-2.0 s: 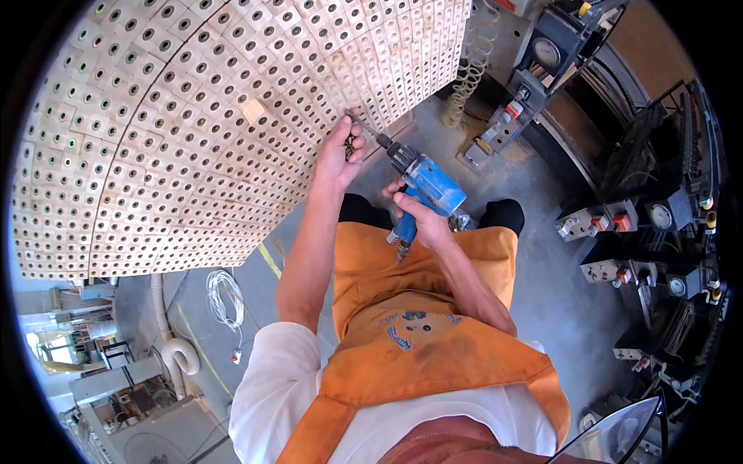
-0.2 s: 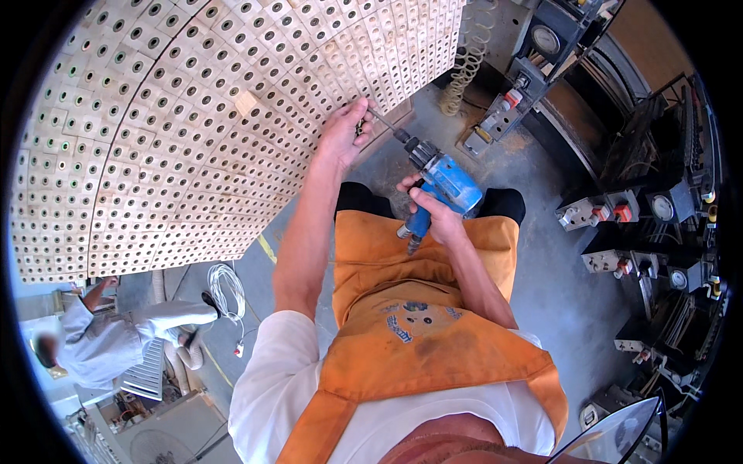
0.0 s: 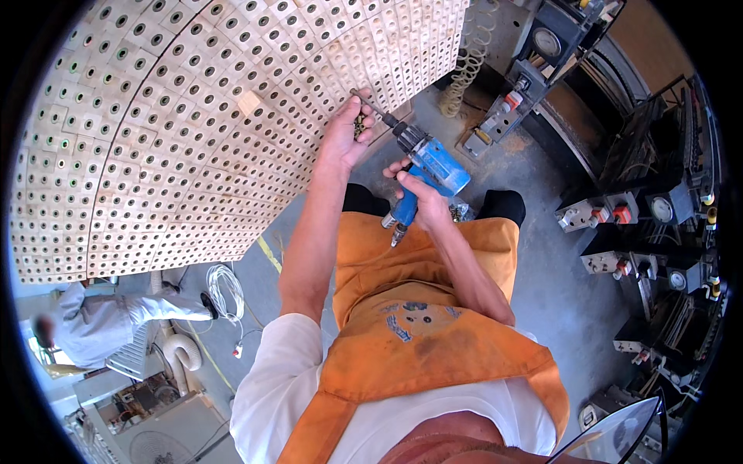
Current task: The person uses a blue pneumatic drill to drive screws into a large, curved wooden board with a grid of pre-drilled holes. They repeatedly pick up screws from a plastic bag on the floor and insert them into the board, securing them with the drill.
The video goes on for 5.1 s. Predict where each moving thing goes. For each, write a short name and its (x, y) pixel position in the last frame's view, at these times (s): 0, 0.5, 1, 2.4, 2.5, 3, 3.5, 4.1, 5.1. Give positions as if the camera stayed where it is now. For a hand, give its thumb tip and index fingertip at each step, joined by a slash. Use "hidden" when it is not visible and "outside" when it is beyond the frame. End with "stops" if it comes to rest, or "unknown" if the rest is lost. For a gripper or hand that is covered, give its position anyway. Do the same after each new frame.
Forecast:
blue pneumatic drill: (433, 165) (429, 160) (455, 179) (465, 178) (468, 180) (465, 177) (459, 172) (445, 149) (474, 163)
handful of dark brass screws: (359, 125) (365, 169) (350, 133) (363, 134) (363, 128) (369, 119) (376, 112) (384, 157) (370, 114)
left hand: (355, 99)/(368, 100) (365, 146)/(377, 147) (353, 103)/(364, 106) (370, 117)/(380, 112) (372, 108)/(383, 102) (376, 89)/(386, 105) (375, 84)/(390, 91) (388, 132)/(395, 141) (378, 86)/(385, 94)
right hand: (404, 176)/(405, 165) (397, 171)/(397, 161) (425, 190)/(422, 176) (433, 183)/(432, 171) (438, 187)/(437, 174) (437, 187)/(435, 174) (426, 175)/(426, 163) (416, 157)/(417, 147) (444, 175)/(441, 162)

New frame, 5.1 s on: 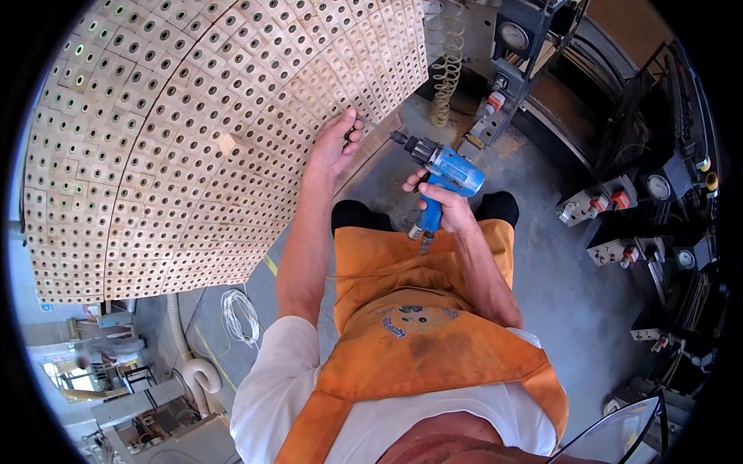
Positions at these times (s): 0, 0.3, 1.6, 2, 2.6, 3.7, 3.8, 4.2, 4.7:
blue pneumatic drill: (450, 171) (438, 160) (459, 163) (444, 148) (440, 139) (451, 152) (448, 139) (449, 133) (459, 147)
handful of dark brass screws: (348, 136) (357, 121) (358, 129) (367, 114) (370, 169) (374, 107) (375, 105) (384, 147) (356, 119)
left hand: (351, 109)/(360, 115) (356, 98)/(367, 100) (358, 103)/(368, 110) (366, 90)/(376, 94) (370, 151)/(380, 155) (371, 84)/(384, 85) (370, 83)/(384, 82) (387, 124)/(394, 130) (362, 96)/(371, 98)
right hand: (422, 186)/(419, 173) (408, 170)/(408, 158) (431, 179)/(428, 167) (415, 160)/(416, 148) (410, 151)/(411, 141) (422, 159)/(423, 149) (419, 150)/(420, 141) (418, 145)/(418, 135) (432, 158)/(431, 148)

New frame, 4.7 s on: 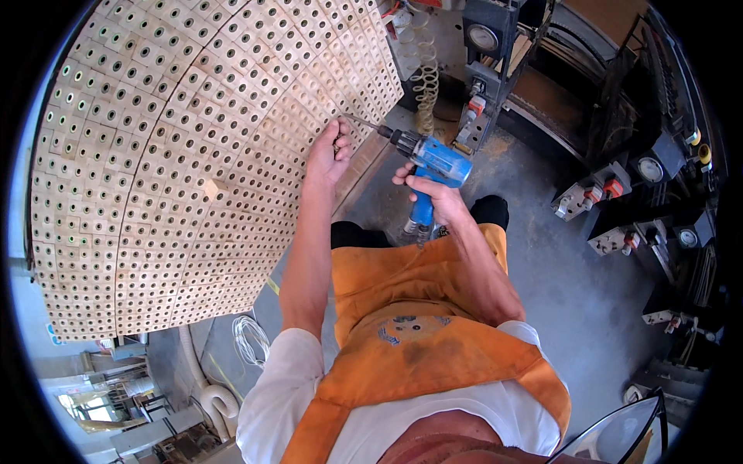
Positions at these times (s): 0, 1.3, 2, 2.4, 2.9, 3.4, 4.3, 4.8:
blue pneumatic drill: (438, 161) (424, 141) (447, 164) (429, 138) (425, 130) (458, 151) (431, 125) (431, 123)
handful of dark brass screws: (337, 145) (362, 181) (353, 131) (349, 135) (361, 169) (341, 130) (350, 160) (357, 167)
left hand: (339, 121)/(349, 122) (361, 159)/(370, 163) (346, 103)/(362, 108) (355, 112)/(363, 105) (361, 148)/(374, 149) (339, 101)/(355, 105) (344, 140)/(355, 139) (358, 148)/(370, 147)
right hand: (411, 177)/(410, 166) (395, 158)/(395, 147) (419, 178)/(418, 167) (398, 156)/(397, 146) (395, 150)/(395, 140) (428, 173)/(425, 159) (399, 147)/(399, 135) (400, 144)/(399, 131)

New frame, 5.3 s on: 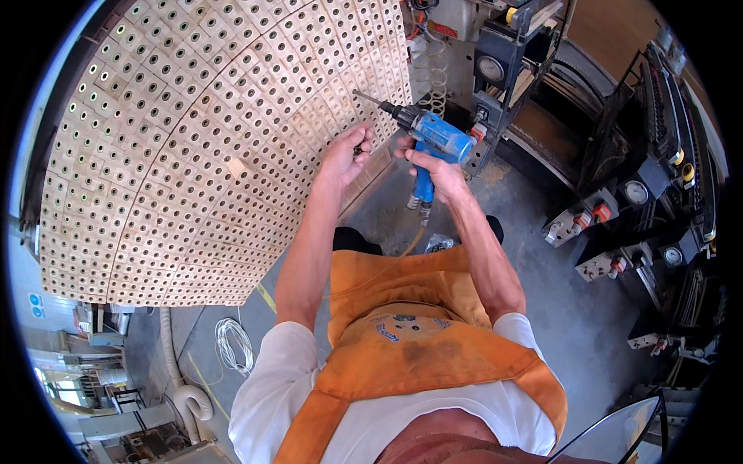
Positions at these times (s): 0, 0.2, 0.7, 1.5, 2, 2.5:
blue pneumatic drill: (440, 138) (436, 142) (528, 131) (525, 144) (473, 178) (469, 180)
handful of dark brass screws: (356, 151) (349, 139) (350, 179) (369, 180) (349, 139) (362, 139)
left hand: (360, 127)/(370, 124) (352, 115)/(362, 114) (353, 156)/(362, 158) (374, 159)/(383, 161) (350, 111)/(363, 113) (371, 112)/(380, 120)
right hand: (409, 151)/(409, 137) (408, 158)/(409, 137) (505, 133)/(515, 129) (502, 145)/(502, 139) (446, 194)/(439, 175) (442, 190)/(436, 174)

